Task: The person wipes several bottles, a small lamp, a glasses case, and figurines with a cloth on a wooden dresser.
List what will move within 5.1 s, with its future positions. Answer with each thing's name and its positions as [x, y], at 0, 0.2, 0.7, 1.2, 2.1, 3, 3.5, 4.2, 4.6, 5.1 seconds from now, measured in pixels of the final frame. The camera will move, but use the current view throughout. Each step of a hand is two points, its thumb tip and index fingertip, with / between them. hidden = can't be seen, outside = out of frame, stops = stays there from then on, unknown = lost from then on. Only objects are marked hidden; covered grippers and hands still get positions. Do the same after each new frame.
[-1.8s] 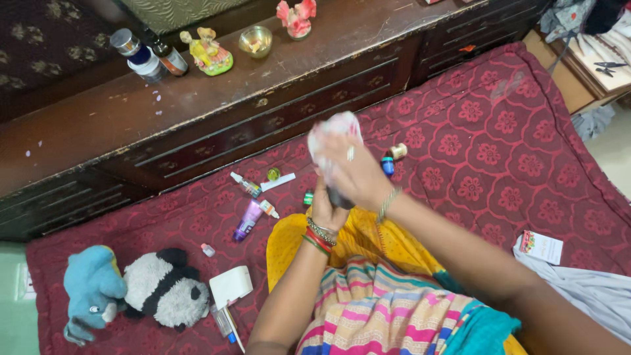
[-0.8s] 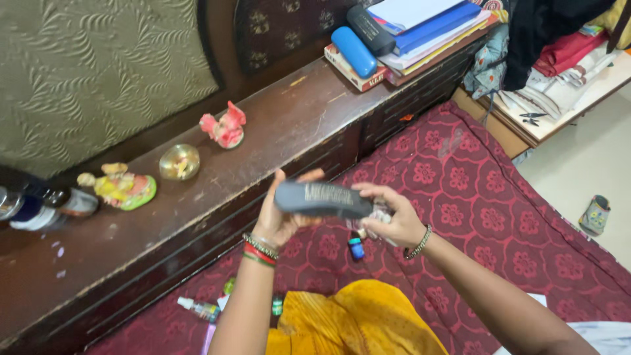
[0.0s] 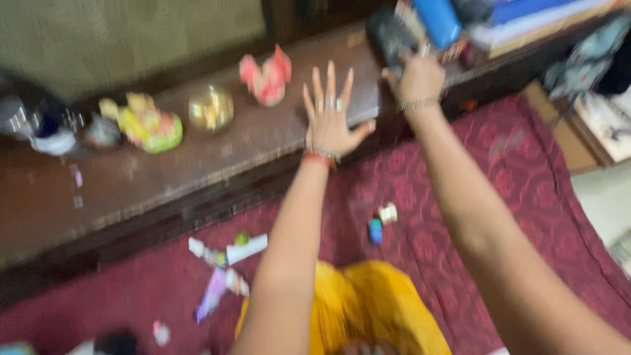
white and maroon checked cloth: [418, 145] [418, 128] [381, 250] [312, 289] outside [247, 342] outside outside outside outside
dark grey glasses case: [390, 37] hidden hidden hidden hidden [384, 58] stops
left hand: [375, 129]/[346, 73] [360, 137]/[336, 94] [333, 274]/[326, 256] [310, 266]/[326, 264] outside outside outside/[216, 348] outside outside outside
right hand: [387, 77]/[400, 52] [410, 119]/[422, 110] [358, 247]/[355, 234] [314, 294]/[306, 272] [284, 339]/[263, 336] outside/[226, 312] outside/[287, 325] outside outside outside

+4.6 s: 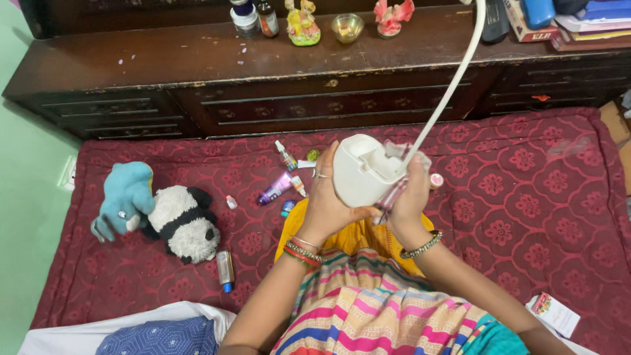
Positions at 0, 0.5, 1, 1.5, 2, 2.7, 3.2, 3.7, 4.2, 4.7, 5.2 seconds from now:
white and maroon checked cloth: [399, 177] [357, 162] [382, 177] [423, 179] [389, 205] [384, 159] [397, 144] [487, 6] outside [535, 14] [391, 163]
white gooseneck desk lamp: [365, 171] [339, 179] [357, 187] [346, 199] [353, 226] [344, 194] [361, 152] [487, 9] outside [472, 22] [472, 22]
left hand: [376, 210]/[330, 141] [347, 210]/[334, 141] [355, 216]/[365, 152] [339, 229]/[350, 163] [342, 249]/[362, 185] [324, 198]/[338, 160] [349, 125]/[358, 109] [412, 68]/[408, 24] [412, 72]/[407, 25] [411, 70]/[405, 24] [371, 89]/[352, 53]
right hand: [417, 157]/[399, 151] [379, 210]/[371, 172] [382, 212]/[370, 198] [421, 216]/[413, 175] [399, 221]/[386, 210] [379, 182]/[363, 171] [379, 161]/[389, 132] [466, 13]/outside [475, 1]/outside [517, 14]/[538, 7] [391, 164]/[391, 152]

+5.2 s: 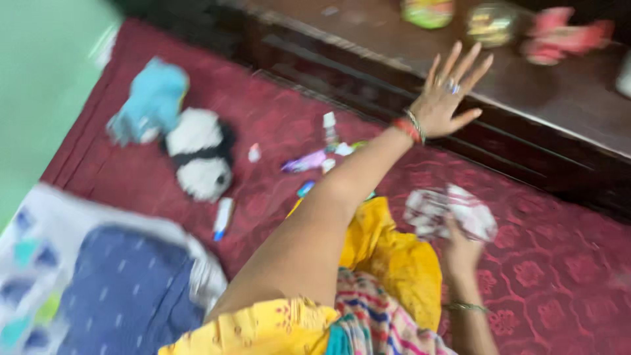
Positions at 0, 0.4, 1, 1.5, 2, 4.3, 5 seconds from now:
white and maroon checked cloth: [450, 213] [375, 203] [342, 169] [373, 59] outside [321, 33] [361, 176]
panda plush toy: [199, 154] [202, 140] [320, 175] [185, 31] outside hidden hidden
clear oil bottle with blue cap: [223, 218] [223, 218] [223, 218] [223, 218] [223, 218] [223, 218] [251, 191]
left hand: [479, 116]/[485, 62] [245, 161]/[197, 158] [314, 213]/[297, 182] [196, 95]/[159, 57] outside unknown
right hand: [449, 214]/[457, 199] [382, 207]/[381, 187] [341, 200]/[343, 175] [368, 66]/[371, 41] outside [340, 9]/[327, 13] [397, 157]/[368, 158]

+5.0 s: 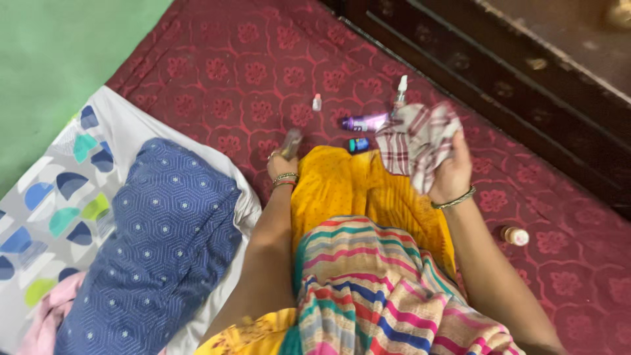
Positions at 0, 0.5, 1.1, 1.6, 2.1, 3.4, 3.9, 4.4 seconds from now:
white and maroon checked cloth: [417, 141] [395, 143] [453, 161] [503, 189] [447, 211] [443, 173] [562, 89] [549, 18]
clear oil bottle with blue cap: [291, 144] [383, 135] [437, 161] [455, 182] [424, 185] [458, 124] outside outside
left hand: [297, 158]/[286, 151] [393, 158]/[383, 131] [428, 185]/[428, 125] [438, 215]/[454, 172] [409, 211]/[434, 163] [430, 137]/[450, 120] outside outside
right hand: [461, 127]/[428, 125] [405, 143]/[396, 120] [455, 156]/[435, 132] [535, 194]/[527, 130] [450, 215]/[455, 183] [448, 166]/[452, 131] [589, 72]/[576, 63] [562, 14]/[579, 7]

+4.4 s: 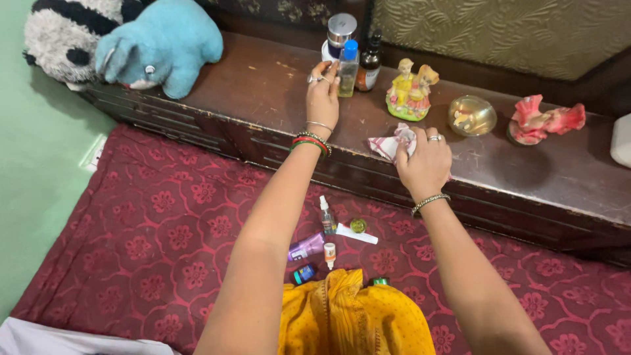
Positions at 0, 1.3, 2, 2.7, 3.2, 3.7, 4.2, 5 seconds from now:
white and maroon checked cloth: [394, 145] [383, 174] [397, 139] [401, 140] [393, 144] [398, 139] [328, 279] [404, 149]
clear oil bottle with blue cap: [347, 69] [337, 86] stops
purple cosmetic tube: [307, 248] [319, 245] [289, 70] [310, 30] [307, 38] [302, 47] [297, 58] [297, 58]
small spray bottle with white nozzle: [326, 216] [326, 216] [326, 216] [326, 216] [326, 216] [336, 218] [325, 186] [296, 99]
left hand: [338, 79]/[334, 57] [324, 263]/[305, 254] [304, 85]/[277, 67] [313, 63]/[293, 47] [320, 201]/[310, 194] [344, 233]/[334, 217] [341, 287]/[341, 249] [316, 98]/[294, 79]
right hand: [402, 141]/[412, 132] [384, 175]/[380, 169] [394, 147]/[401, 130] [395, 152]/[404, 133] [389, 157]/[395, 140] [401, 152]/[406, 139] [337, 281]/[344, 239] [406, 154]/[418, 136]

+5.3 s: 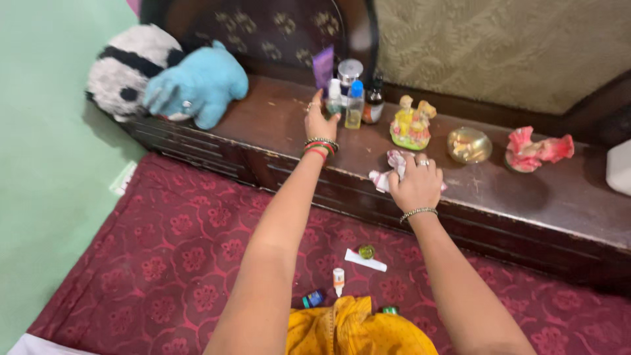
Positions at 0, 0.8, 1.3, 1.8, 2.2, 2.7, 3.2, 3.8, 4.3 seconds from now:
white and maroon checked cloth: [392, 171] [394, 168] [395, 171] [355, 285] [447, 345] outside outside outside outside
small spray bottle with white nozzle: [333, 100] [329, 117] [326, 130] stops
tiny bottle with pink cap: hidden [255, 264] [303, 229] [337, 275] outside outside outside [517, 341] [552, 327]
left hand: [338, 116]/[320, 91] [263, 267]/[252, 266] [306, 239]/[303, 224] [352, 294]/[357, 265] outside/[397, 333] outside outside outside/[470, 346] outside
right hand: [396, 173]/[405, 157] [403, 180]/[409, 160] [402, 163]/[412, 158] [364, 278]/[353, 256] [476, 293]/[434, 313] outside outside outside/[520, 334] [575, 350]/[543, 329]

